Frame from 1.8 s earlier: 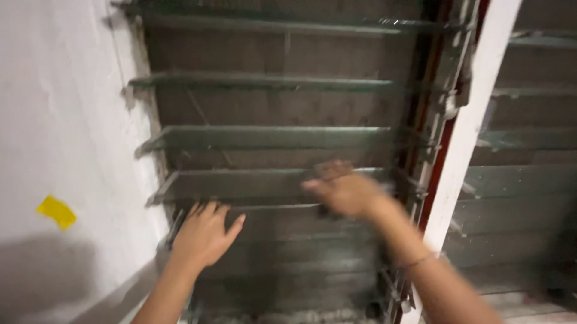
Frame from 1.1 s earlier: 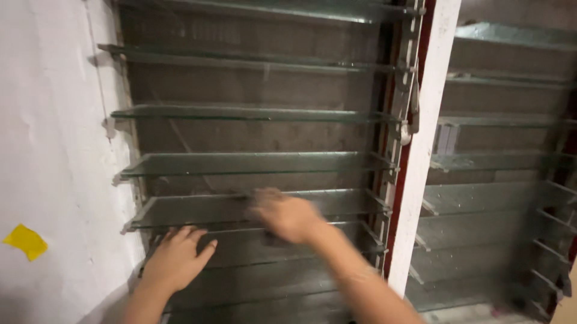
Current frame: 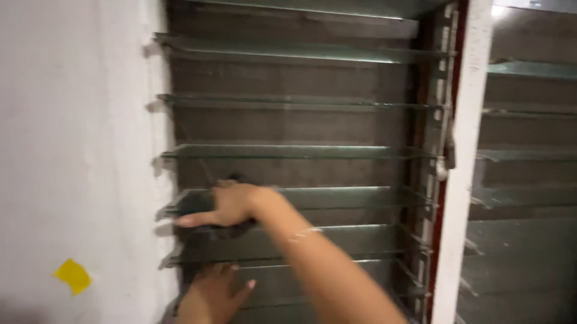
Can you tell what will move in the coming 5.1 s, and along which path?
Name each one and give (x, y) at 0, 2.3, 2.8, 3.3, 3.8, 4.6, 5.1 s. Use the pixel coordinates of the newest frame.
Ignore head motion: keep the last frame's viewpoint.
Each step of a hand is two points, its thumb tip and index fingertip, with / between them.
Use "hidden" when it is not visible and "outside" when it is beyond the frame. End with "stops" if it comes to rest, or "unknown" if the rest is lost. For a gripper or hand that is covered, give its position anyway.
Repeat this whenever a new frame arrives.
dark gray cleaning cloth: (229, 216) (377, 191) (254, 184) (411, 179) (270, 180) (333, 166) (362, 164)
left hand: (250, 285)/(234, 265) (234, 178)/(229, 158) (247, 193)/(222, 131) (248, 182)/(230, 138) (243, 184)/(229, 139) (246, 178)/(229, 150) (236, 177)/(222, 156)
right hand: (191, 223)/(213, 200) (387, 162)/(390, 164) (218, 153)/(224, 158) (387, 150)/(394, 172) (240, 166)/(256, 148) (338, 172)/(324, 158) (369, 171)/(353, 154)

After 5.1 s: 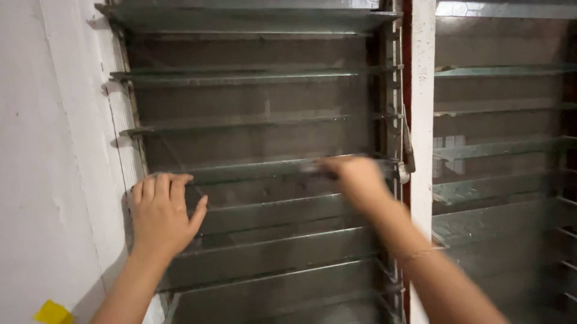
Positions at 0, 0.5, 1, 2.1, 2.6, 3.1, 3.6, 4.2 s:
dark gray cleaning cloth: (325, 169) (330, 125) (198, 146) (302, 123) (298, 161) (457, 100) outside (195, 56)
left hand: (203, 198)/(186, 179) (197, 197)/(182, 177) (201, 195)/(178, 172) (197, 192)/(176, 171) (193, 194)/(177, 175) (197, 192)/(181, 174) stops
right hand: (332, 174)/(315, 161) (349, 114)/(341, 90) (150, 129)/(159, 129) (230, 131)/(219, 120) (279, 128)/(270, 116) (426, 53)/(419, 64) outside (217, 75)/(221, 61)

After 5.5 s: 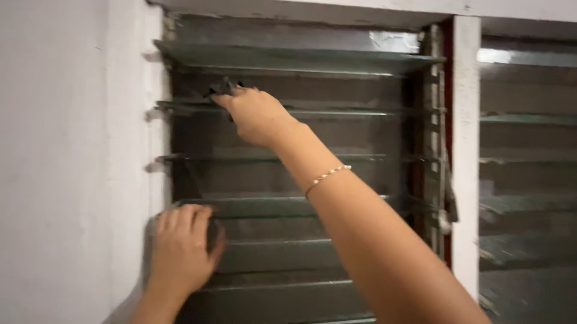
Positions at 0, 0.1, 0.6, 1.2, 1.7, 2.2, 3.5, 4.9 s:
dark gray cleaning cloth: (226, 90) (246, 94) (365, 171) outside outside outside outside (546, 125)
left hand: (220, 230)/(208, 210) (220, 232)/(210, 211) (241, 249)/(208, 222) outside outside outside outside (473, 212)/(447, 204)
right hand: (242, 117)/(217, 95) (266, 118)/(242, 96) (393, 192)/(366, 164) outside/(417, 280) outside outside outside (500, 117)/(500, 114)

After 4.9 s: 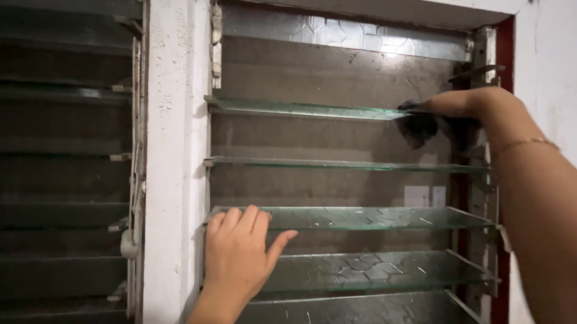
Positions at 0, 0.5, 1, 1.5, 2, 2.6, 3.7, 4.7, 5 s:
dark gray cleaning cloth: (424, 124) (248, 120) (475, 93) (373, 177) (328, 177) (392, 166) (318, 219) (379, 269) (295, 294)
left hand: (294, 233)/(267, 221) (295, 233)/(269, 220) (300, 227)/(276, 218) (304, 230)/(279, 218) (295, 230)/(272, 218) (300, 233)/(275, 222) (332, 270)/(291, 200) (302, 250)/(288, 241) (303, 253)/(289, 237)
right hand: (372, 112)/(382, 109) (235, 84)/(231, 88) (485, 91)/(485, 114) (336, 153)/(320, 151) (294, 155)/(296, 165) (408, 175)/(393, 157) (339, 225)/(322, 220) (384, 280)/(363, 263) (272, 281)/(266, 277)

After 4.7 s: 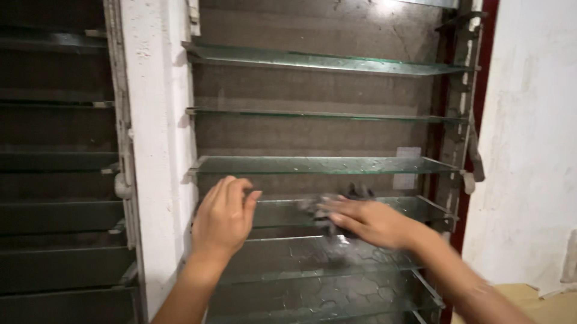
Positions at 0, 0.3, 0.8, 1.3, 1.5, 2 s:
dark gray cleaning cloth: (332, 212) (259, 235) (403, 204) (279, 205) (301, 213) (414, 248)
left hand: (258, 191)/(246, 183) (259, 194)/(249, 182) (267, 200)/(250, 182) (264, 220)/(256, 192) (266, 238)/(259, 214) (275, 241)/(262, 220)
right hand: (333, 221)/(320, 209) (238, 222)/(235, 220) (397, 202)/(390, 197) (267, 220)/(268, 212) (305, 229)/(303, 216) (405, 262)/(399, 238)

